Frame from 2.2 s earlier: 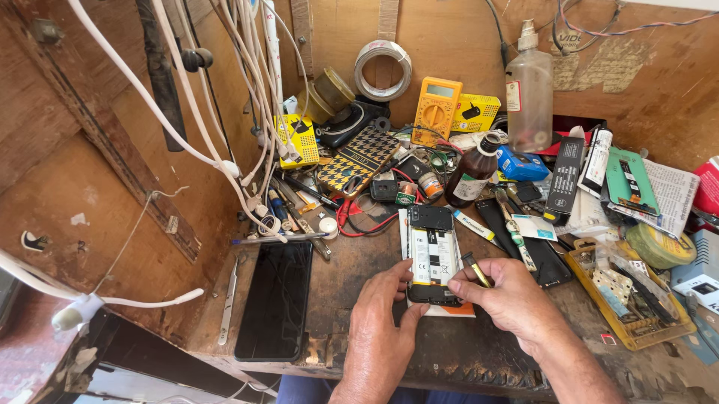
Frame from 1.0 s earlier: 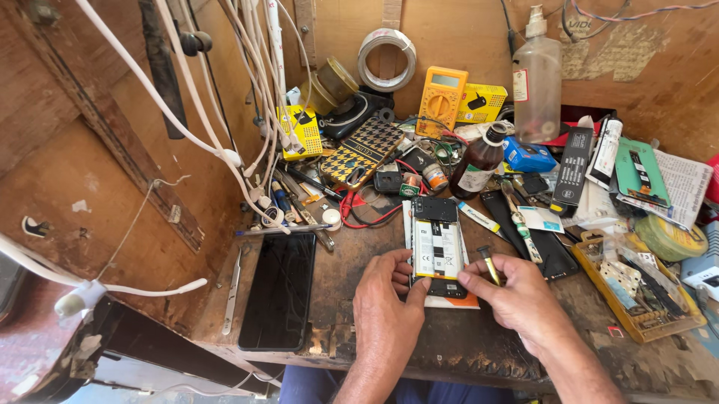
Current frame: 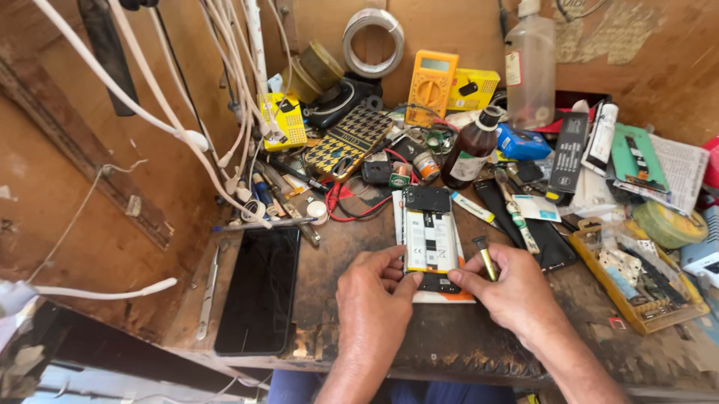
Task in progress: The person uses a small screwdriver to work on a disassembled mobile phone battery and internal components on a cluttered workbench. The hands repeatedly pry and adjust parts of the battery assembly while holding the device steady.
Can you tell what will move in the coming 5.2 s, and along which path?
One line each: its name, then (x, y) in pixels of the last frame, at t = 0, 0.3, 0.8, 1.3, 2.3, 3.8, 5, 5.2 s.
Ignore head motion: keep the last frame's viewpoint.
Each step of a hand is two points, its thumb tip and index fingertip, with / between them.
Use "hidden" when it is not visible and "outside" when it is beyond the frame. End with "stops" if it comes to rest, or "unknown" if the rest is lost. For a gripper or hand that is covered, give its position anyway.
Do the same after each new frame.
opened phone with white battery: (431, 239) (429, 242) (430, 242) (429, 242) (429, 241) (426, 221) stops
small brass screwdriver with black cap: (491, 268) (484, 270) (494, 276) (492, 275) (492, 274) (478, 271) (496, 263) (594, 215)
left hand: (414, 278)/(403, 251) (414, 280)/(400, 254) (416, 278)/(401, 256) (412, 280)/(401, 258) (415, 320)/(429, 278) (412, 278)/(421, 256) (423, 282)/(402, 216) (424, 282)/(400, 217)
right hand: (450, 273)/(466, 277) (438, 282)/(465, 280) (453, 275)/(463, 276) (454, 275)/(464, 277) (456, 273)/(461, 274) (435, 291)/(462, 275) (473, 252)/(462, 247) (563, 221)/(553, 225)

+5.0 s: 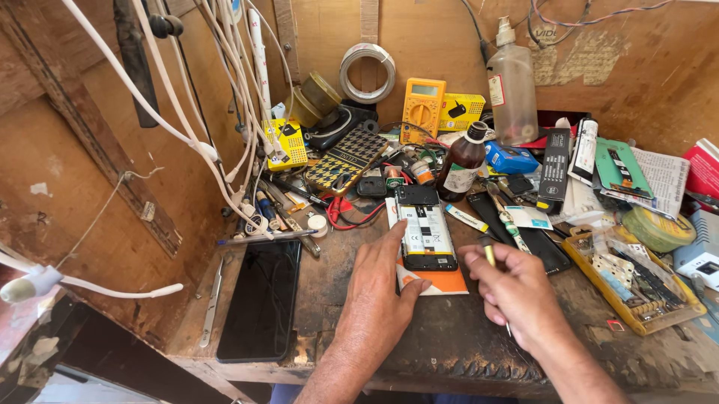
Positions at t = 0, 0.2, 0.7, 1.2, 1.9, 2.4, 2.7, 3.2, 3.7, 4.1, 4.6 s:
small brass screwdriver with black cap: (493, 267) (582, 216) (583, 246) (572, 242) (535, 233) (468, 247) (463, 247) (457, 248) (474, 243) (472, 222) (470, 231)
left hand: (422, 287)/(399, 222) (423, 286)/(397, 224) (424, 282)/(396, 229) (422, 280)/(396, 227) (420, 280)/(398, 226) (414, 275)/(403, 224) (405, 279)/(403, 224) (407, 278)/(403, 228) (406, 280)/(404, 229) (405, 290)/(413, 234) (404, 290)/(413, 238)
right hand: (470, 257)/(459, 254) (554, 223)/(544, 228) (557, 262)/(566, 253) (550, 264)/(567, 260) (508, 243)/(517, 246) (443, 250)/(457, 252) (439, 252)/(453, 251) (436, 256)/(447, 252) (451, 243)/(455, 240) (465, 230)/(465, 212) (463, 235)/(479, 196)

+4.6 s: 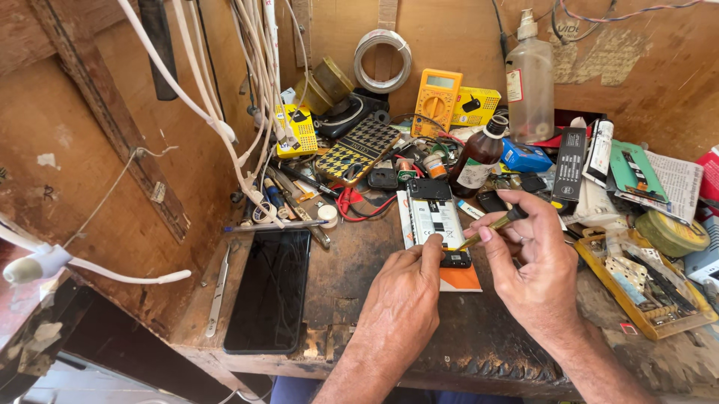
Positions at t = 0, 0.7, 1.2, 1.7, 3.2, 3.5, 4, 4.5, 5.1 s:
small brass screwdriver with black cap: (492, 228) (491, 228) (485, 223) (477, 216) (477, 218) (477, 219) (475, 217) (564, 182) (588, 250)
left hand: (418, 285)/(431, 232) (417, 287)/(432, 234) (420, 285)/(432, 235) (421, 283)/(434, 239) (420, 285)/(433, 250) (422, 285)/(433, 247) (421, 285)/(434, 247) (424, 279)/(433, 244) (421, 274)/(431, 234)
right hand: (485, 231)/(505, 192) (482, 233)/(503, 196) (466, 228)/(484, 214) (459, 223)/(469, 201) (456, 227)/(468, 204) (459, 225)/(473, 202) (459, 226)/(469, 206) (548, 182)/(562, 155) (564, 268)/(579, 253)

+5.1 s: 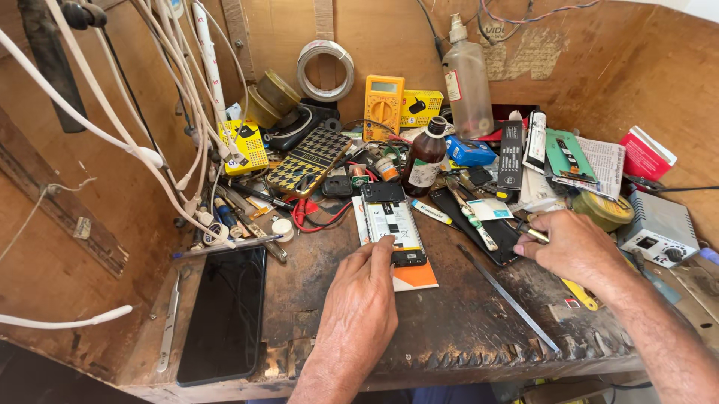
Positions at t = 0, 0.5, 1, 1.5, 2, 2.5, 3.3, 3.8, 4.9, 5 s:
small brass screwdriver with black cap: (537, 235) (527, 233) (438, 235) (419, 242) (423, 243) (438, 224) (435, 227) (433, 230) (411, 218) (409, 215)
left hand: (380, 277)/(384, 237) (381, 270)/(378, 234) (378, 269)/(367, 234) (372, 263)/(361, 237) (372, 264)/(361, 236) (374, 268)/(365, 236) (371, 286)/(370, 238) stops
right hand: (518, 253)/(531, 238) (515, 252)/(525, 243) (416, 246)/(423, 245) (402, 252)/(409, 245) (405, 250)/(412, 249) (420, 233)/(414, 226) (424, 232)/(448, 193) (423, 235)/(444, 198) (394, 225)/(409, 204) (394, 225)/(401, 202)

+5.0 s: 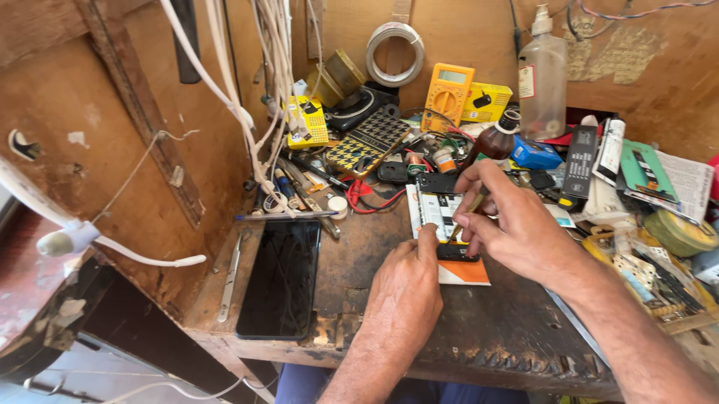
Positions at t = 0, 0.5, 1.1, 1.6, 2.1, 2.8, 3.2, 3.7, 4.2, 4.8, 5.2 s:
small brass screwdriver with black cap: (472, 208) (470, 204) (475, 206) (470, 207) (470, 205) (467, 205) (474, 207) (466, 207) (589, 185) (574, 237) (568, 240)
left hand: (419, 275)/(426, 229) (420, 276)/(425, 228) (421, 275)/(425, 229) (423, 272)/(428, 228) (423, 277)/(429, 233) (422, 269)/(426, 230) (422, 274)/(427, 230) (422, 272)/(428, 233) (421, 268)/(426, 230) (429, 259)/(426, 228) (426, 258)/(424, 228)
right hand: (454, 216)/(464, 194) (447, 214)/(459, 192) (451, 217)/(462, 193) (452, 213)/(469, 196) (451, 217)/(463, 192) (453, 216)/(461, 198) (452, 214)/(464, 195) (447, 214)/(461, 199) (574, 187)/(578, 170) (552, 246)/(557, 231) (548, 245)/(558, 231)

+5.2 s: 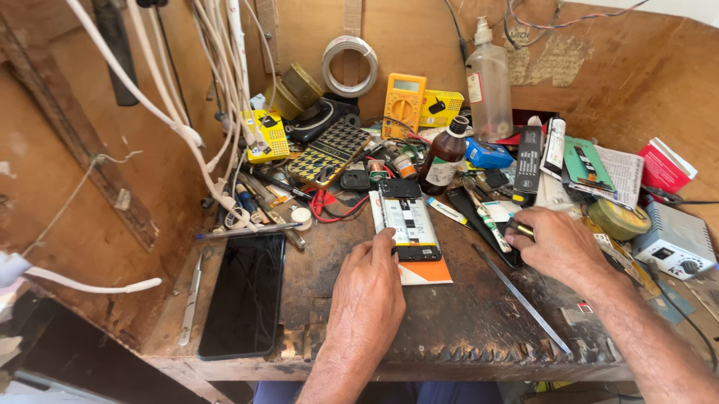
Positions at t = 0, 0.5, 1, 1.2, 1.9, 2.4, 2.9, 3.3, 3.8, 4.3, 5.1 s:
small brass screwdriver with black cap: (526, 232) (478, 199) (414, 241) (413, 242) (411, 243) (419, 233) (447, 205) (442, 222) (439, 229) (433, 229) (456, 200)
left hand: (391, 262)/(387, 233) (375, 258)/(371, 230) (372, 267)/(371, 230) (372, 266)/(371, 231) (372, 266)/(366, 230) (372, 264)/(367, 231) (376, 262)/(370, 229) (379, 261)/(372, 229) (380, 261)/(374, 230) (381, 263)/(373, 229) (390, 218)/(386, 213)
right hand: (508, 239)/(516, 225) (472, 214)/(484, 223) (403, 247)/(406, 233) (401, 247)/(404, 234) (399, 250)/(404, 242) (399, 239)/(411, 239) (429, 211)/(430, 192) (435, 222)/(458, 193) (432, 229)/(450, 201) (427, 231)/(445, 203) (456, 194)/(476, 171)

